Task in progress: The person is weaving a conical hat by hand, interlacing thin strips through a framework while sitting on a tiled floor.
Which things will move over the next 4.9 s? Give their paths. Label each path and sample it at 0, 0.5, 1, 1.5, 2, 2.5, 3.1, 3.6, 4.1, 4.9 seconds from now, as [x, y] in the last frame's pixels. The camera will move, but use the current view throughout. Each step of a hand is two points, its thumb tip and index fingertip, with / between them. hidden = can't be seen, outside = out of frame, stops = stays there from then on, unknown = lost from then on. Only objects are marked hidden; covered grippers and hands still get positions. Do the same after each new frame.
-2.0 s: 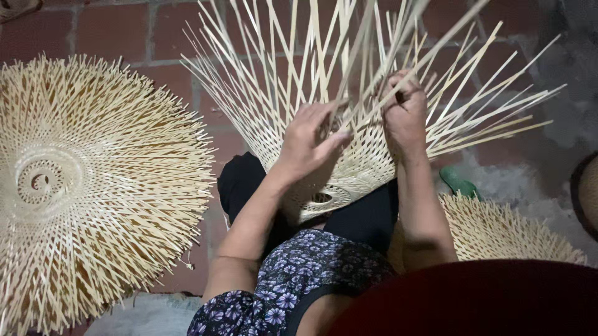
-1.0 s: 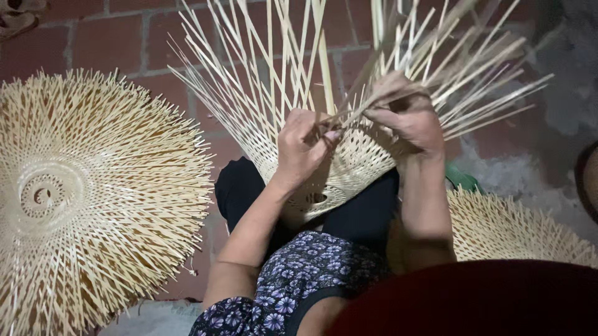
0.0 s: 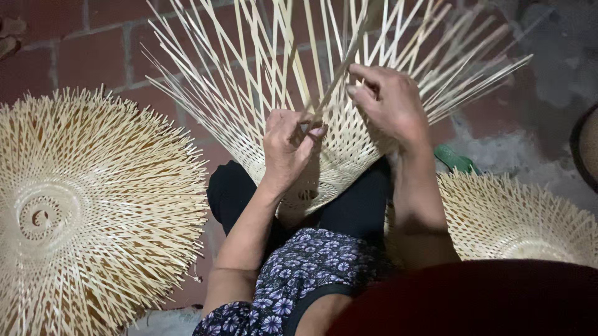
partly woven bamboo hat with long loose strips: [325, 138] [326, 139] [330, 140] [331, 139] [326, 135] [313, 139] stops
left hand: [321, 128]/[313, 119] [318, 128]/[311, 123] [331, 102]/[335, 82] [349, 85]/[348, 44] [318, 111]/[313, 89] [312, 134]/[298, 109] [306, 136]/[303, 117] [314, 136]/[314, 134] [306, 134]/[303, 127] [284, 126]/[271, 124]
right hand: [354, 91]/[356, 75] [362, 95]/[366, 96] [353, 86]/[353, 82] [365, 86]/[364, 83] [350, 93]/[362, 85] [341, 99]/[344, 90] [337, 95]/[343, 85] [316, 109]/[318, 92] [328, 92]/[337, 88] [339, 82]/[351, 85]

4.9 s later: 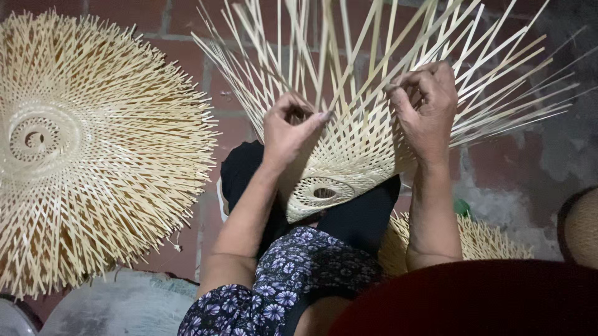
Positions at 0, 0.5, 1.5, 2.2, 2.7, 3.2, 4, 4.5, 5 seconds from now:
partly woven bamboo hat with long loose strips: [348, 135] [350, 137] [349, 138] [351, 135] [341, 125] [336, 121] [344, 124] [341, 128] [342, 123]
left hand: [324, 115]/[310, 109] [332, 127]/[321, 107] [353, 129]/[353, 126] [350, 123]/[348, 120] [344, 113]/[348, 108] [341, 121]/[346, 113] [342, 119]/[345, 112] [349, 129]/[354, 120] [337, 105]/[333, 105]
right hand: [392, 86]/[403, 92] [390, 88]/[406, 75] [366, 101]/[372, 88] [399, 75]/[396, 66] [367, 64]/[383, 47] [335, 89]/[340, 70] [362, 74]/[376, 65] [345, 102]/[351, 78] [366, 91]/[365, 85]

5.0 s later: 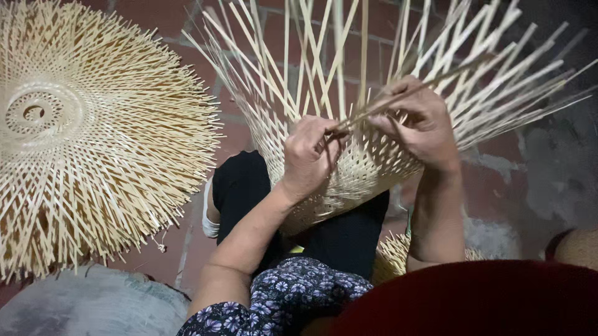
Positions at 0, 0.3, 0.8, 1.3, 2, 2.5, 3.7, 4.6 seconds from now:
partly woven bamboo hat with long loose strips: [346, 146] [347, 146] [343, 146] [340, 148] [342, 154] [339, 158] [339, 153] [341, 151]
left hand: [343, 128]/[339, 128] [350, 128]/[339, 121] [317, 144]/[303, 128] [311, 133]/[302, 106] [336, 137]/[329, 124] [349, 157]/[344, 145] [337, 147]/[336, 139] [335, 134]/[327, 132]
right hand: [374, 119]/[373, 113] [365, 104]/[378, 102] [366, 103]/[378, 105] [372, 99]/[383, 107] [359, 104]/[372, 98] [335, 125]/[346, 104] [341, 116]/[348, 104] [349, 109]/[361, 102]

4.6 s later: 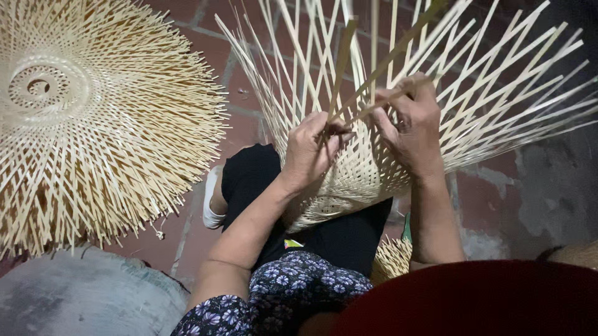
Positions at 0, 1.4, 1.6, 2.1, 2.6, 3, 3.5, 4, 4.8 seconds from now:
partly woven bamboo hat with long loose strips: [355, 149] [348, 150] [348, 151] [349, 149] [356, 148] [365, 165] [365, 172] stops
left hand: [351, 131]/[343, 129] [342, 140]/[342, 135] [334, 130]/[330, 125] [305, 115]/[290, 99] [339, 108]/[337, 108] [358, 128]/[355, 124] [376, 137]/[372, 135] [360, 154]/[357, 130] [363, 157]/[367, 155]
right hand: [367, 107]/[380, 101] [338, 118]/[345, 104] [361, 118]/[359, 112] [352, 98]/[370, 106] [430, 93]/[421, 105] [424, 124]/[418, 142] [434, 146]/[429, 159] [407, 137]/[405, 147] [393, 136]/[398, 133]

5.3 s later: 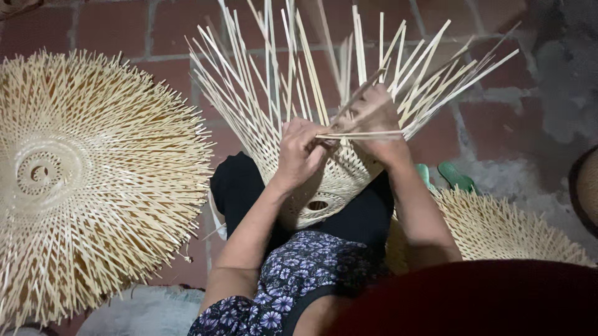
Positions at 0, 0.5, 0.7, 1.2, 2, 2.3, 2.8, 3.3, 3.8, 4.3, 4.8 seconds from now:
left hand: [330, 139]/[333, 134] [328, 145]/[332, 133] [328, 143]/[332, 133] [329, 141]/[328, 134] [333, 137]/[326, 131] [338, 130]/[328, 118] [331, 136]/[327, 129] [332, 142]/[331, 136] [328, 139]/[321, 132] [326, 147]/[325, 142] [328, 142]/[323, 141]
right hand: [335, 117]/[341, 110] [339, 113]/[355, 116] [342, 115]/[361, 120] [343, 122]/[349, 115] [352, 100]/[358, 105] [355, 102]/[360, 109] [350, 110]/[361, 106] [334, 118]/[338, 111] [350, 124]/[351, 121] [332, 112]/[337, 99] [324, 127]/[327, 118]

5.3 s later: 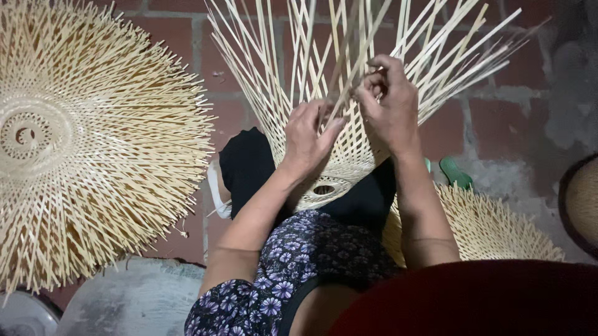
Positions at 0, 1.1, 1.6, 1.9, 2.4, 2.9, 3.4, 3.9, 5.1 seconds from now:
left hand: [343, 121]/[333, 114] [334, 127]/[326, 119] [335, 127]/[332, 122] [333, 125]/[324, 117] [326, 127]/[323, 122] [329, 124]/[322, 121] [324, 127]/[317, 125] [322, 125]/[316, 121] [312, 125]/[300, 108]
right hand: [355, 83]/[364, 68] [349, 91]/[347, 88] [327, 106]/[331, 91] [359, 106]/[361, 101] [331, 96]/[335, 90] [333, 113]/[338, 107] [326, 91]/[335, 82] [318, 109]/[323, 104] [330, 88]/[339, 81]

